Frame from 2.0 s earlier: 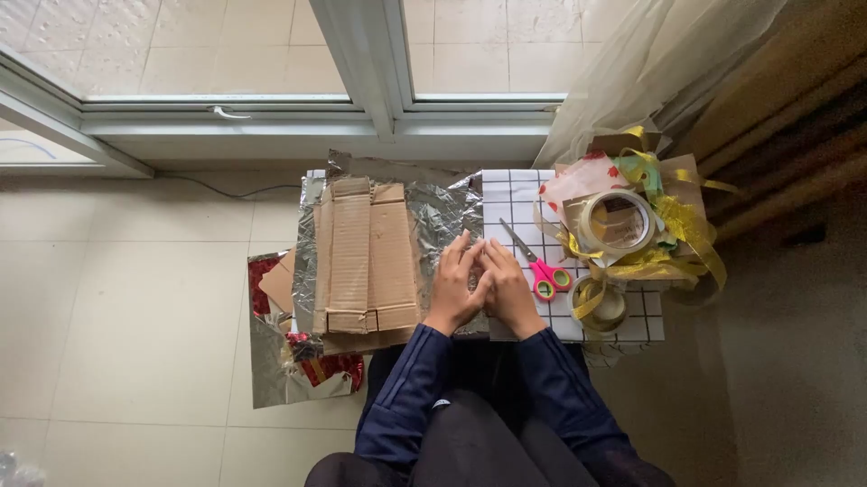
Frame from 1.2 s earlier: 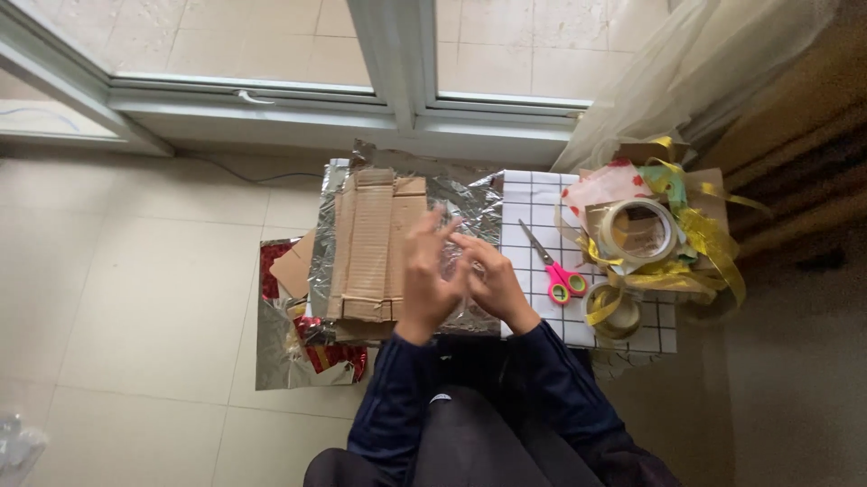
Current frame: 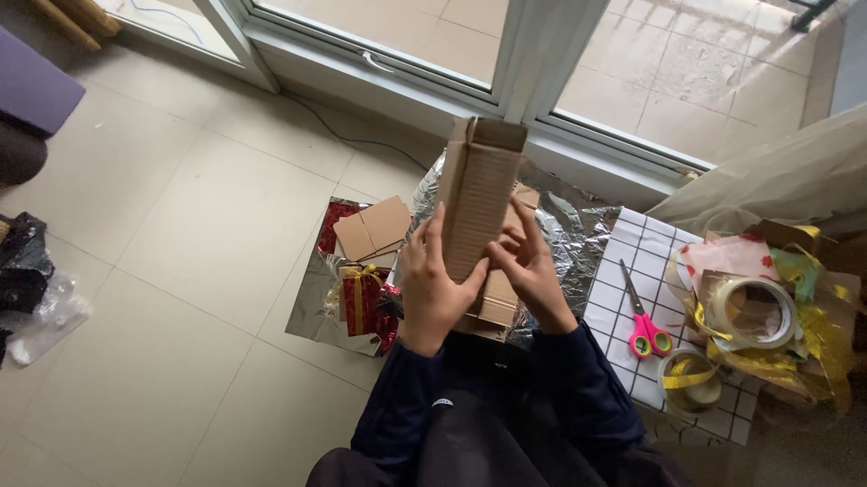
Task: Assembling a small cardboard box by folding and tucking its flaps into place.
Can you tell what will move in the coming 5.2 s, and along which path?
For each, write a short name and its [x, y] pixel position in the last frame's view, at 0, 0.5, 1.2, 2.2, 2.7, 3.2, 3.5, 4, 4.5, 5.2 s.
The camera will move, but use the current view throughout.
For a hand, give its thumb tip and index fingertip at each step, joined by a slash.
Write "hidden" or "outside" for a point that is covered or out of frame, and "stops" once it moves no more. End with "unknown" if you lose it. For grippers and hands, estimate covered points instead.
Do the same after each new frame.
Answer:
small brown cardboard box: [475, 210] [647, 232] [658, 269] [691, 299] [685, 301] [693, 306] [688, 306] [688, 308] stops
left hand: [485, 263]/[439, 203] [635, 302]/[615, 230] [645, 313]/[644, 239] [659, 327]/[693, 287] [673, 323]/[695, 287] [684, 331]/[701, 289] [685, 332]/[713, 283] [687, 321]/[698, 297] [692, 318]/[701, 266] [677, 314]/[683, 299]
right hand: [489, 245]/[512, 193] [633, 283]/[693, 232] [633, 321]/[684, 271] [681, 334]/[725, 280] [678, 334]/[705, 289] [684, 335]/[708, 292] [679, 338]/[721, 285] [693, 330]/[731, 276] [704, 328]/[726, 277] [700, 334]/[688, 299]

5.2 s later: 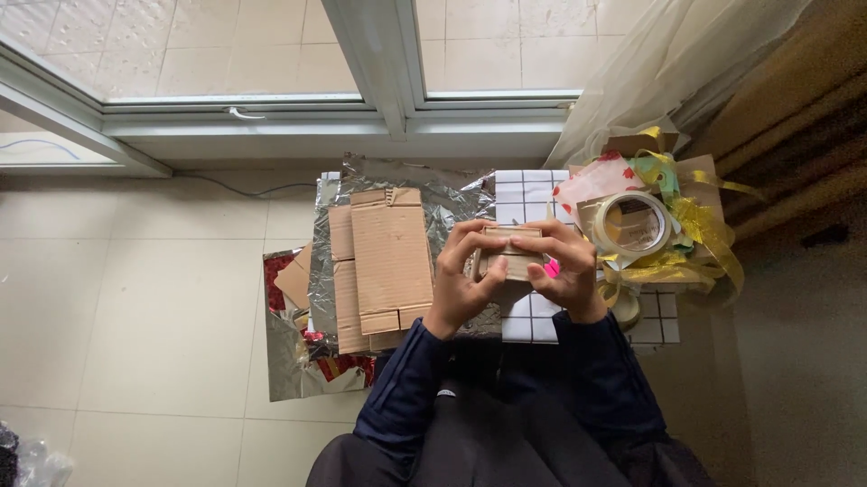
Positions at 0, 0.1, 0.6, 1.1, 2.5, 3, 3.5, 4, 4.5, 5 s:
small brown cardboard box: [512, 252] [511, 252] [504, 261] [513, 255] [507, 247] [508, 246] [508, 261] [511, 242] [517, 226] [513, 234]
left hand: [506, 260]/[505, 244] [503, 257]/[506, 242] [499, 243]/[512, 207] [517, 274]/[505, 220] [490, 271]/[472, 226] [462, 273]/[485, 206] [474, 292]/[486, 230] [481, 261]/[494, 222] [502, 259]/[498, 191] [519, 294]/[497, 202]
right hand: [524, 271]/[510, 242] [521, 272]/[509, 239] [501, 297]/[511, 248] [498, 283]/[511, 232] [533, 279]/[552, 224] [538, 279]/[534, 224] [533, 287]/[534, 229] [537, 276]/[534, 219] [542, 265]/[555, 194] [515, 298]/[518, 203]

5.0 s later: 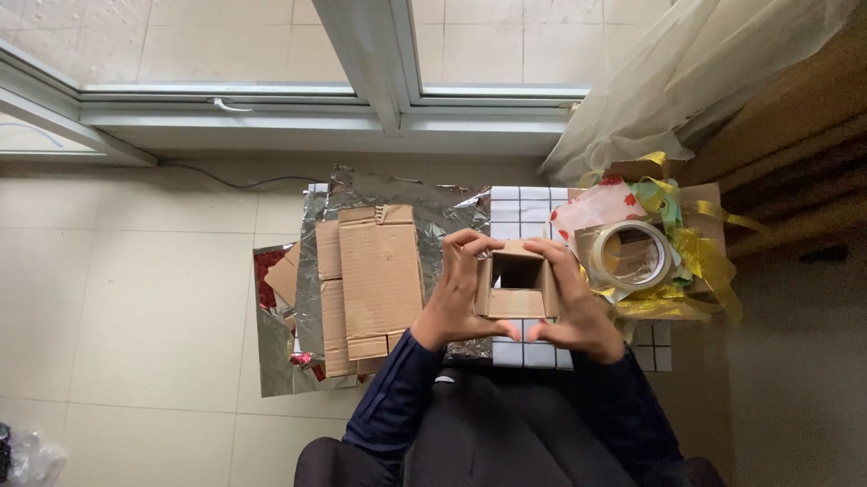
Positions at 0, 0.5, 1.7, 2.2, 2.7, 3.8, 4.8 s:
small brown cardboard box: [516, 280] [505, 250] [505, 236] [511, 256] [507, 249] [510, 252] [510, 257]
left hand: [521, 346]/[500, 243] [513, 308]/[492, 211] [516, 286]/[500, 201] [496, 331]/[498, 208] [510, 298]/[500, 212] [505, 298]/[497, 212] [515, 298]/[509, 216]
right hand: [518, 352]/[522, 245] [496, 289]/[512, 212] [516, 274]/[518, 248] [527, 281]/[516, 283] [508, 289]/[519, 235] [503, 297]/[520, 214] [504, 303]/[507, 219]

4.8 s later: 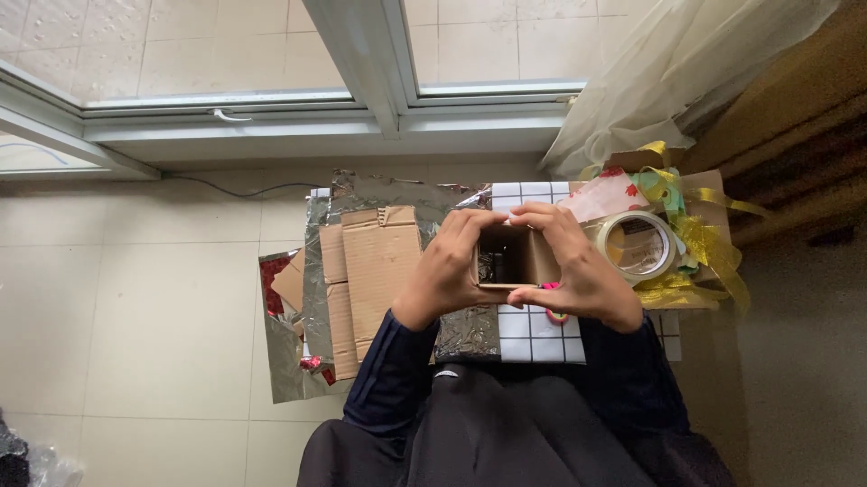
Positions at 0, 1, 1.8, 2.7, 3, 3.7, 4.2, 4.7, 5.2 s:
small brown cardboard box: [512, 256] [509, 236] [505, 242] [513, 248] [517, 253] [515, 257] [519, 260] [527, 252] [524, 253]
left hand: [518, 296]/[509, 215] [534, 305]/[479, 204] [494, 272]/[463, 195] [520, 282]/[513, 234] [519, 281]/[486, 214] [511, 265]/[509, 238] [506, 262]/[511, 239] [511, 276]/[517, 258] [502, 274]/[509, 235]
right hand: [507, 302]/[508, 218] [511, 272]/[537, 191] [540, 237]/[537, 213] [547, 252]/[536, 203] [525, 295]/[544, 199] [521, 284]/[519, 250] [522, 271]/[521, 236] [549, 294]/[570, 206] [551, 295]/[575, 203]

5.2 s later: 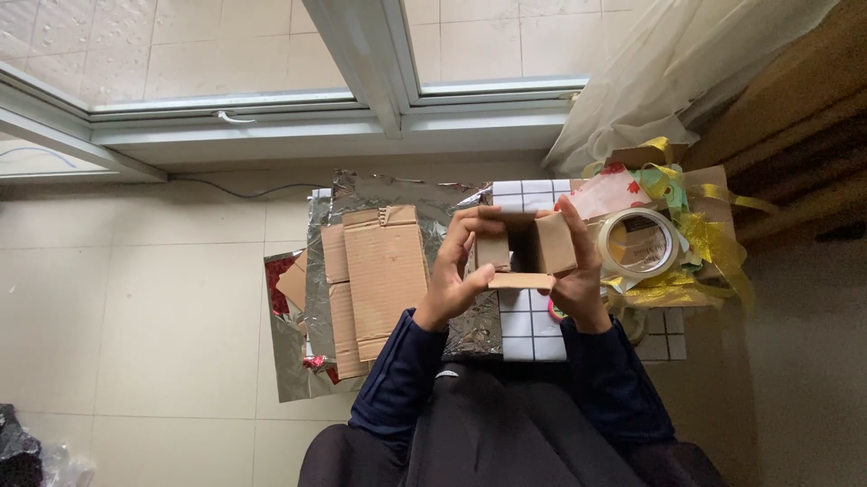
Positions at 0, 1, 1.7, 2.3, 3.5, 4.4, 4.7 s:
small brown cardboard box: [522, 249] [514, 258] [512, 252] [512, 259] [511, 264] [508, 259] [504, 257]
left hand: [499, 271]/[506, 231] [501, 325]/[513, 220] [509, 263]/[488, 209] [512, 272]/[494, 253] [526, 341]/[506, 254] [508, 295]/[475, 233] [506, 306]/[459, 241]
right hand: [548, 291]/[572, 198] [555, 353]/[515, 232] [527, 265]/[548, 206] [536, 266]/[518, 242] [523, 312]/[526, 220] [523, 289]/[527, 224] [530, 288]/[556, 227]

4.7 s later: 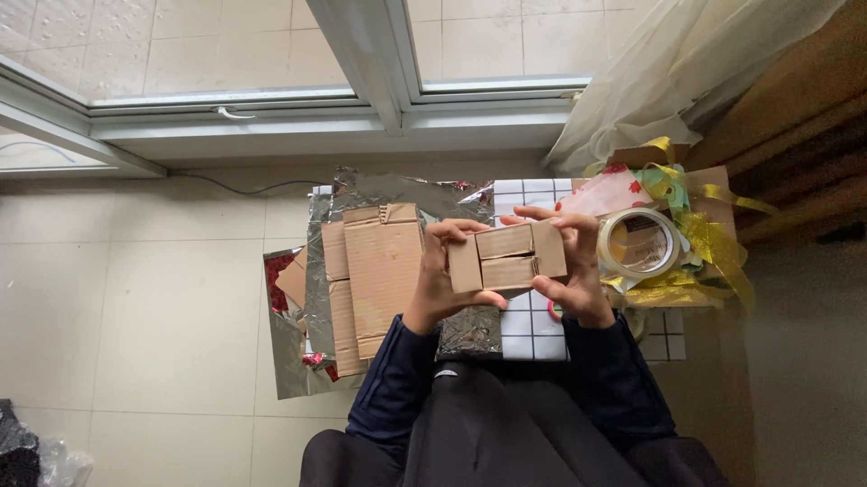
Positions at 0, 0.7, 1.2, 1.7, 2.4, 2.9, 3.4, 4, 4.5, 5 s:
small brown cardboard box: [507, 257] [497, 252] [496, 254] [501, 257] [509, 272] [511, 272] [510, 274] [512, 256] [509, 258] [514, 265]
left hand: [508, 306]/[461, 240] [506, 290]/[468, 242] [484, 282]/[485, 238] [514, 308]/[485, 225] [493, 340]/[492, 229] [514, 322]/[493, 233] [512, 325]/[484, 238] [514, 310]/[486, 243] [520, 318]/[499, 248] [510, 308]/[496, 244]
right hand: [533, 288]/[559, 227] [538, 259]/[530, 239] [531, 263]/[523, 226] [534, 297]/[521, 222] [519, 328]/[521, 223] [513, 321]/[517, 233] [509, 319]/[527, 232] [498, 299]/[534, 244] [498, 307]/[517, 254] [514, 308]/[523, 252]

